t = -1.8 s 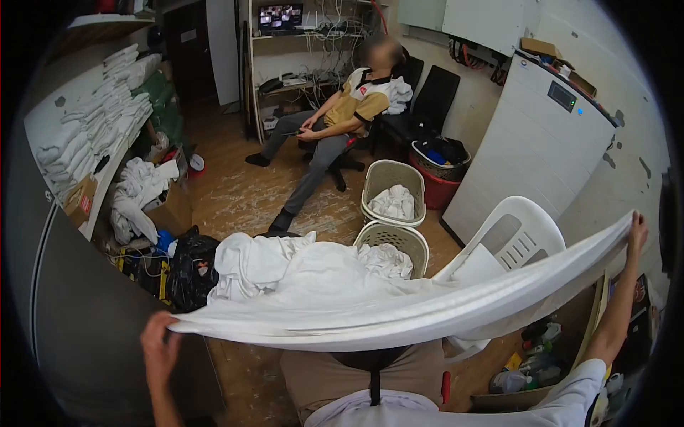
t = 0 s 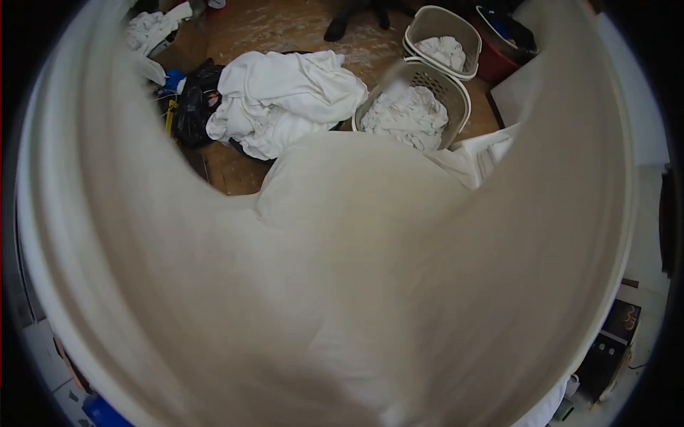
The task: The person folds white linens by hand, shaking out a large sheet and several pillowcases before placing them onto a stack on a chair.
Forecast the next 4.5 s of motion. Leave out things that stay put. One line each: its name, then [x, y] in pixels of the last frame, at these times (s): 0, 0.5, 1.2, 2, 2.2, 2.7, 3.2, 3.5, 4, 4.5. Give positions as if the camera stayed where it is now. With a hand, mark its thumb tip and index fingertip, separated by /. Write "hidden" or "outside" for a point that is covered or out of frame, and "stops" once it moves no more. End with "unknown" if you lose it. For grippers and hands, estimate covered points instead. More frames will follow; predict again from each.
white sheet: hidden hidden [347, 23] outside outside hidden [383, 325] [400, 217] [375, 211] [437, 72]

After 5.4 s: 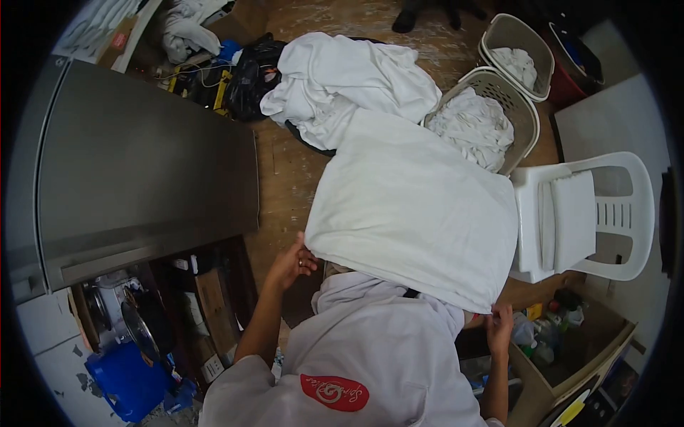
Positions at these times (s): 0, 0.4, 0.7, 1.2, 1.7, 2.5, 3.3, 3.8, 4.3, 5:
white sheet: [411, 208] [417, 211] [433, 215] [439, 211] [428, 212] [485, 149] [442, 212] [439, 205] [453, 194] [427, 241]
left hand: [304, 238]/[310, 248] [300, 241]/[305, 248] [299, 245]/[294, 246] [290, 217]/[281, 222] [305, 242]/[300, 232] [351, 32]/[356, 28] [370, 229]/[368, 244] [407, 247]/[403, 241] [408, 215]/[407, 209] [315, 258]/[316, 253]
right hand: [489, 317]/[498, 307] [509, 318]/[515, 320] [503, 313]/[507, 311] [521, 311]/[527, 309] [493, 322]/[498, 315] [601, 229]/[591, 224] [497, 311]/[488, 306] [503, 214]/[511, 216] [509, 118]/[509, 134] [491, 323]/[491, 321]

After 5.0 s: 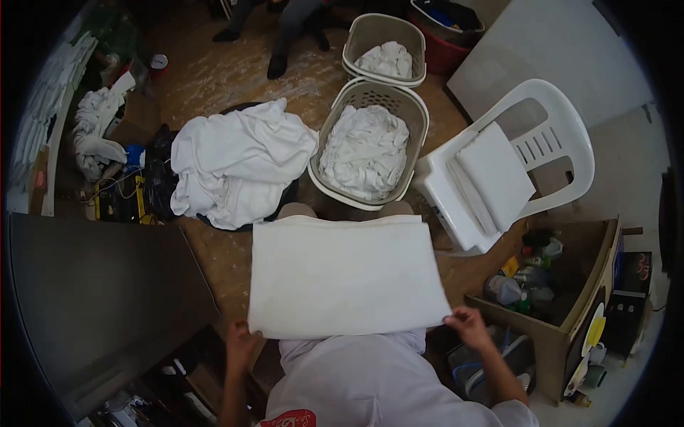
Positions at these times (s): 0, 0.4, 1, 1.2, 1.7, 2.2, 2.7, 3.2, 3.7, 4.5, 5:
white sheet: [345, 278] [346, 278] [340, 278] [339, 277] [344, 273] [339, 268] [305, 258] [366, 257] [358, 279] [364, 251] [419, 221]
left hand: [258, 331]/[258, 326] [290, 255]/[275, 233] [262, 240]/[259, 239] [254, 225]/[254, 232] [261, 231]/[257, 206] [429, 319]/[433, 306] [430, 253]/[450, 226] [190, 326]/[188, 318] [264, 299]/[285, 257] [310, 274]/[301, 271] [395, 176]/[376, 182]
right hand: [447, 318]/[446, 315] [426, 240]/[429, 230] [421, 224]/[421, 213] [415, 216]/[418, 208] [429, 215]/[436, 205] [434, 228]/[430, 217] [442, 192]/[436, 188] [529, 304]/[527, 272] [478, 292]/[450, 282] [414, 273]/[425, 262] [458, 232]/[460, 233]

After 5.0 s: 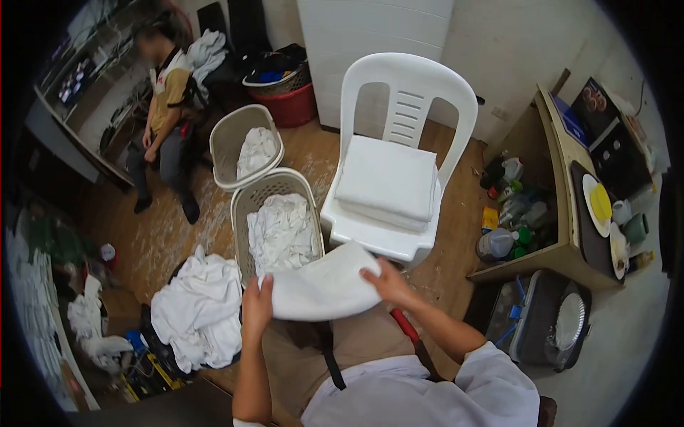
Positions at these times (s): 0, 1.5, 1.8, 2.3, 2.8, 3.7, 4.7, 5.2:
white sheet: [324, 286] [376, 177] stops
white sheet: [282, 232] [284, 239] [264, 224] [182, 211] [187, 208] [163, 346] [167, 313] [177, 328]
left hand: [269, 275]/[265, 285] [285, 255]/[280, 251] [241, 220]/[242, 222] [105, 252]/[98, 239] [117, 303]/[114, 300] [89, 359]/[78, 338] unknown
right hand: [362, 269]/[376, 262] [389, 209]/[393, 190] [278, 225]/[270, 208] [87, 142]/[84, 135] unknown

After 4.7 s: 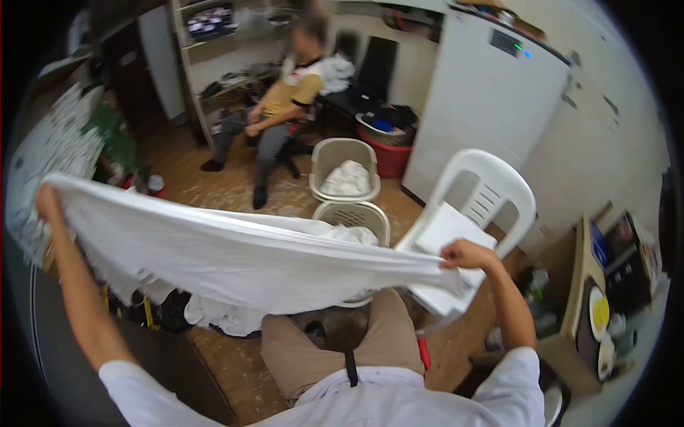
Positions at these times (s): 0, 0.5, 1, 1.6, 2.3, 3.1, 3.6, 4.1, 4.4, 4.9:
white sheet: [256, 256] [251, 275] [311, 302] [296, 239] [245, 258] [262, 257] [246, 259] [228, 259] [236, 264] [277, 268]
left hand: [48, 183]/[49, 185] [42, 208]/[48, 207] [70, 304]/[69, 302] [245, 231]/[244, 188] [133, 248]/[133, 250] [189, 280]/[188, 272] [105, 336]/[106, 332] [75, 244]/[79, 239] [105, 271]/[100, 262] [290, 260]/[292, 259]
right hand: [441, 266]/[446, 265] [433, 247]/[432, 247] [644, 184]/[634, 173] [314, 189]/[312, 185] [330, 178]/[327, 140] [308, 156]/[313, 155] [371, 134]/[372, 138] [352, 96]/[350, 98] [356, 133]/[371, 112] [343, 240]/[342, 238]

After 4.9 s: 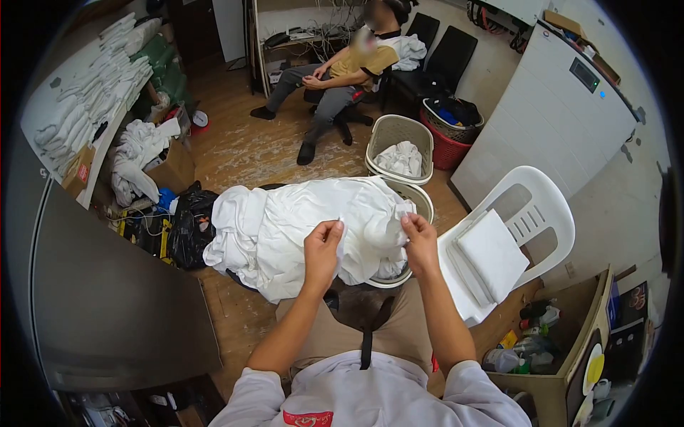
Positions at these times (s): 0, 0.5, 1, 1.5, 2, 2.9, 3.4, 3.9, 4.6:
white sheet: [326, 230] [312, 237] [284, 246] [298, 237] [345, 242] [345, 217] [347, 221] [342, 194] [269, 186]
left hand: [345, 225]/[345, 225] [363, 234]/[362, 229] [332, 239]/[334, 230] [344, 245]/[345, 232] [391, 179]/[382, 177] [431, 104]/[413, 102] [410, 101]/[395, 105] [317, 44]/[308, 50] unknown
right hand: [401, 219]/[400, 216] [373, 235]/[371, 236] [347, 233]/[346, 234] [353, 230]/[349, 231] [381, 207]/[386, 200] [364, 169]/[376, 162] [358, 162]/[357, 170] [342, 258]/[335, 250] [435, 221]/[434, 197]

